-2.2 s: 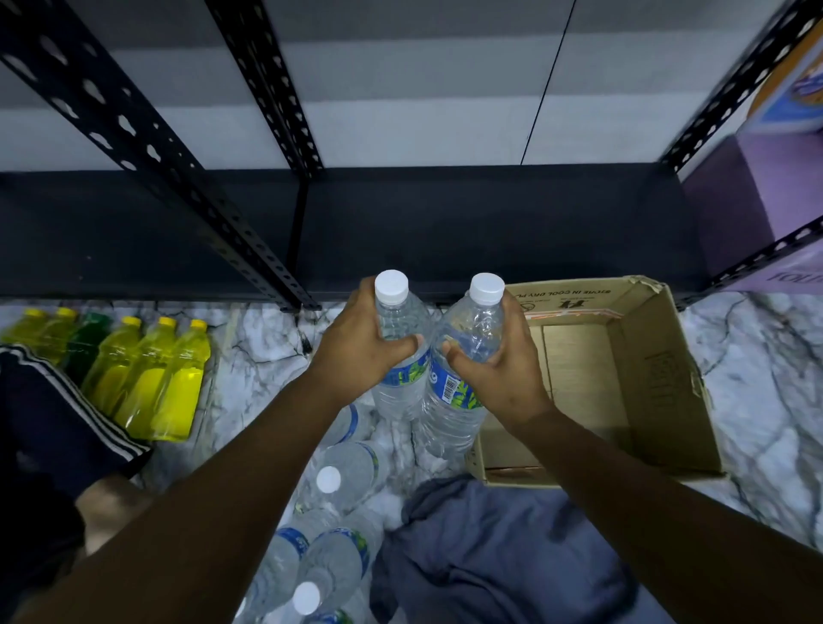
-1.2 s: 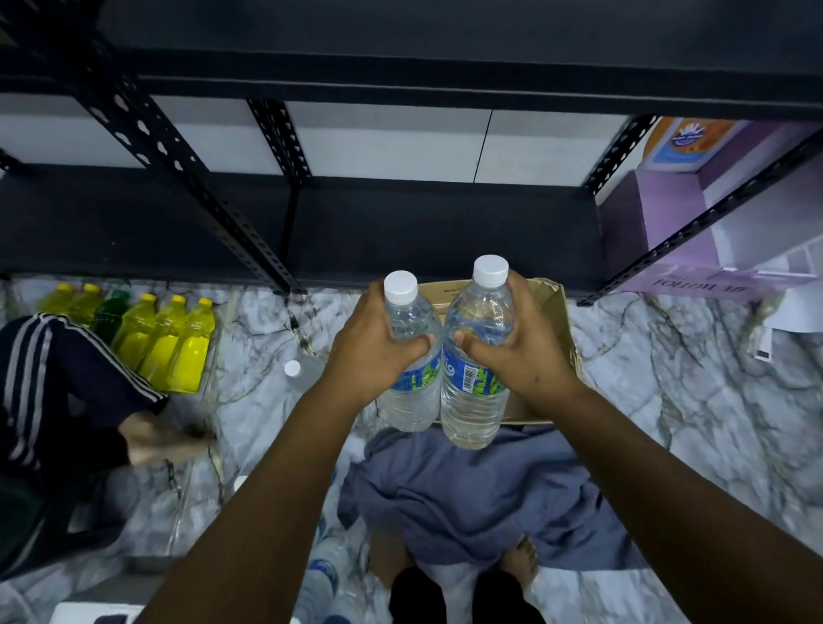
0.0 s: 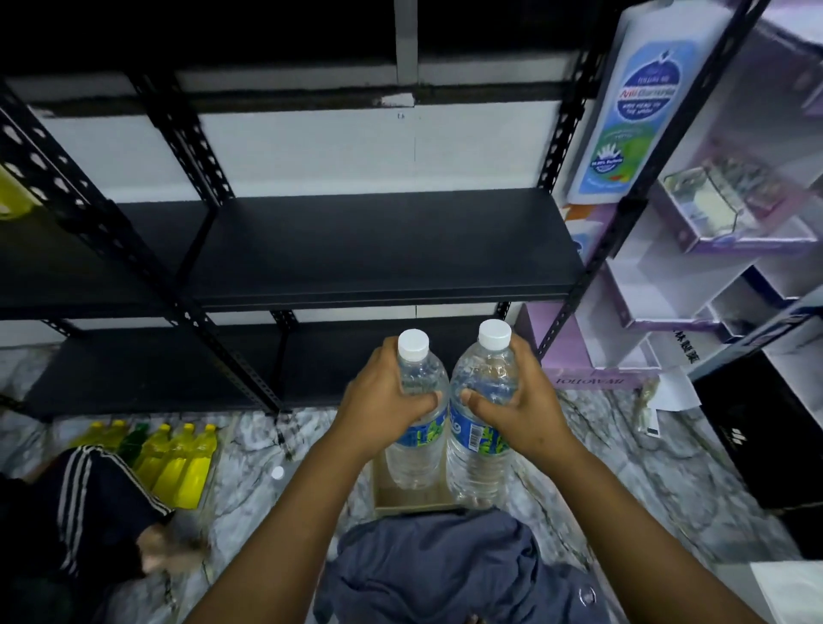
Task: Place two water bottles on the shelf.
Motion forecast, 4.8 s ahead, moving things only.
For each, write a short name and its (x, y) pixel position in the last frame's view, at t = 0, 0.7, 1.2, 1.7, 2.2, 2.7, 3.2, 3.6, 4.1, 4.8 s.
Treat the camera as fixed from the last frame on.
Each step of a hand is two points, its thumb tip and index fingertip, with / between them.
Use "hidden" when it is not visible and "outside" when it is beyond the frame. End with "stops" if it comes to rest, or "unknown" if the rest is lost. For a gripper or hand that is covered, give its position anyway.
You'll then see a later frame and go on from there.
clear water bottle with blue label: (415, 414) (455, 287) (422, 148) outside outside outside outside outside outside outside
clear water bottle with blue label: (484, 414) (573, 282) (553, 139) outside outside outside outside outside outside outside
left hand: (441, 393)/(416, 351) (491, 239)/(446, 178) (465, 70)/outside outside unknown
right hand: (461, 393)/(487, 328) (530, 228)/(592, 126) (523, 52)/outside outside unknown

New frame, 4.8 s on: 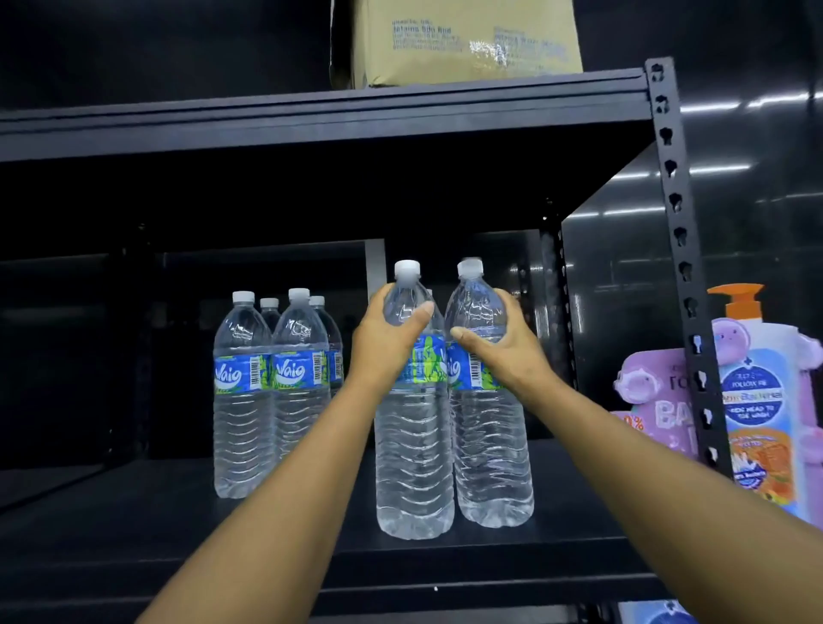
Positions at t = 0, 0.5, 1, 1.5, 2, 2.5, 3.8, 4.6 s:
clear water bottle with blue label: (413, 404) (412, 400) (409, 399) (410, 397) (408, 395) (410, 392) (424, 386) (428, 384)
left hand: (429, 303)/(399, 281) (440, 397)/(371, 346) (448, 469)/(368, 388) (446, 473)/(373, 391) (436, 479)/(371, 398) (435, 474)/(373, 398) (447, 459)/(394, 391) (448, 455)/(396, 390)
right hand: (453, 330)/(486, 285) (454, 388)/(511, 326) (462, 448)/(518, 372) (457, 450)/(521, 373) (466, 461)/(520, 379) (461, 462)/(516, 378) (469, 447)/(514, 374) (471, 441)/(514, 374)

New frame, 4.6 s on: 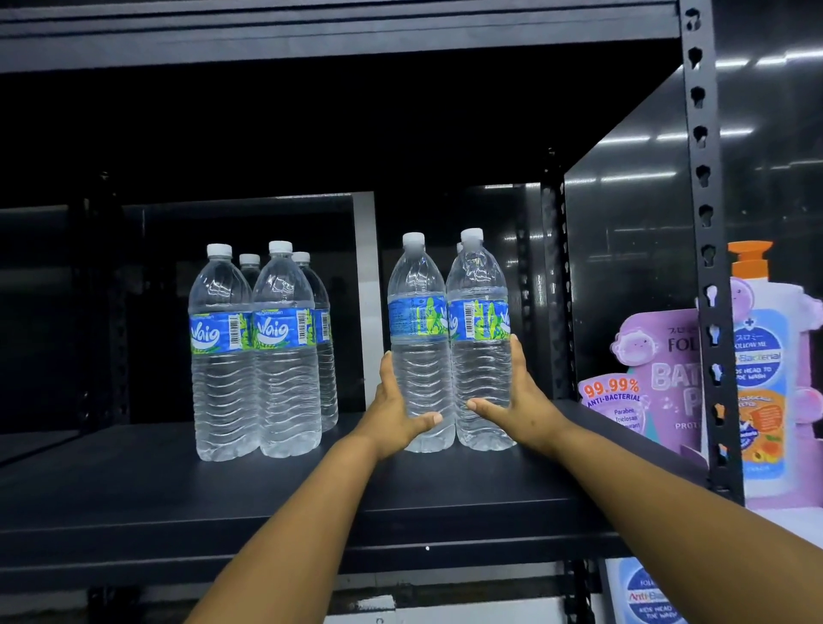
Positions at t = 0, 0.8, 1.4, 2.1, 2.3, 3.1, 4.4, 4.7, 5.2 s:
left hand: (442, 417)/(387, 350) (442, 414)/(389, 350) (439, 414)/(389, 349) (439, 412)/(388, 349) (439, 409)/(389, 347) (437, 401)/(397, 345) (440, 399)/(400, 340) (444, 403)/(402, 341) (442, 405)/(406, 342)
right hand: (466, 402)/(512, 333) (467, 401)/(513, 333) (464, 398)/(512, 332) (463, 398)/(510, 330) (463, 394)/(505, 329) (480, 382)/(498, 344) (479, 386)/(508, 332) stops

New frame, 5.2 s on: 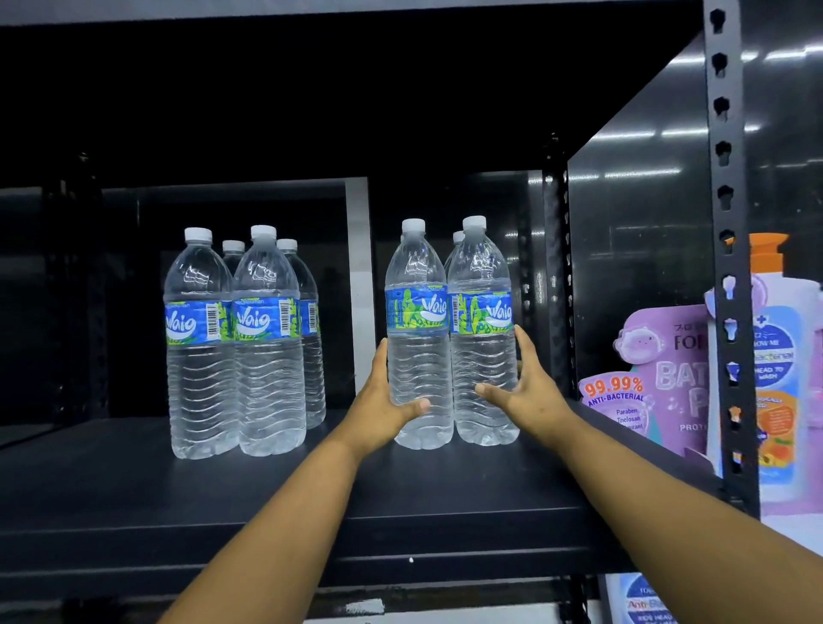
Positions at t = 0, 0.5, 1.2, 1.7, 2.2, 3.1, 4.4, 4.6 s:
left hand: (433, 403)/(396, 335) (433, 402)/(393, 328) (434, 407)/(392, 331) (429, 407)/(387, 335) (432, 408)/(388, 336) (435, 409)/(386, 339) (433, 415)/(381, 337) (432, 415)/(379, 336)
right hand: (474, 388)/(504, 322) (478, 387)/(507, 321) (473, 390)/(509, 318) (471, 392)/(512, 317) (469, 391)/(511, 316) (475, 394)/(512, 320) (477, 407)/(508, 322) (475, 406)/(507, 321)

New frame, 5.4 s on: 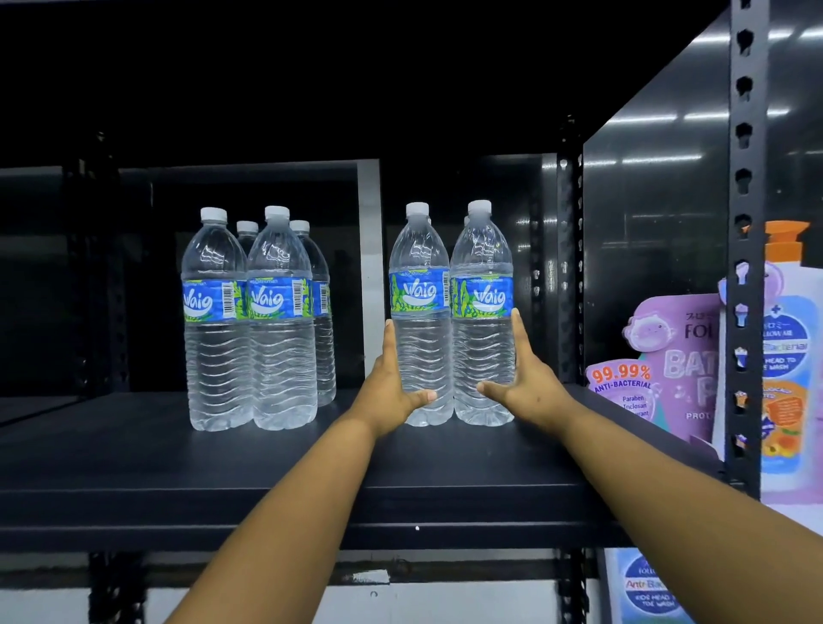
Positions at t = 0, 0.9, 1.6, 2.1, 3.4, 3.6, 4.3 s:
left hand: (438, 395)/(388, 319) (432, 414)/(404, 359) (426, 434)/(404, 396) (412, 465)/(390, 418) outside outside outside
right hand: (477, 385)/(516, 307) (490, 410)/(512, 349) (476, 424)/(493, 408) (463, 459)/(491, 426) outside outside outside

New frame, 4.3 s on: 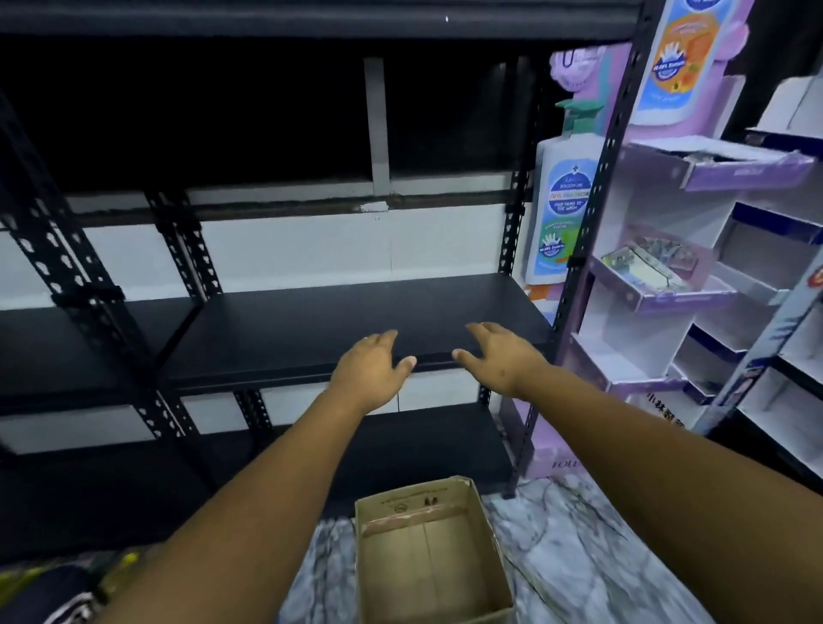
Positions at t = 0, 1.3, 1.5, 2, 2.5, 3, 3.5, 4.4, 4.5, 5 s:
clear water bottle with blue label: hidden hidden (251, 612) (251, 612) (251, 612) (251, 612) (250, 611) (257, 601) (256, 600) (267, 586)
clear water bottle with blue label: hidden hidden hidden outside outside outside outside (289, 611) stops
left hand: (412, 356)/(391, 327) (372, 441)/(358, 427) (368, 459)/(351, 447) (334, 537)/(313, 526) (262, 611)/(237, 592) outside/(233, 599) (256, 621)/(240, 590) (267, 608)/(247, 581) (268, 606)/(246, 579) (281, 594)/(260, 565)
right hand: (455, 350)/(471, 320) (388, 436)/(397, 417) (384, 450)/(389, 430) (358, 513)/(360, 489) (301, 613)/(307, 581) outside/(263, 622) outside/(288, 609) (276, 621)/(308, 574) (276, 619)/(307, 573) (287, 606)/(314, 567)

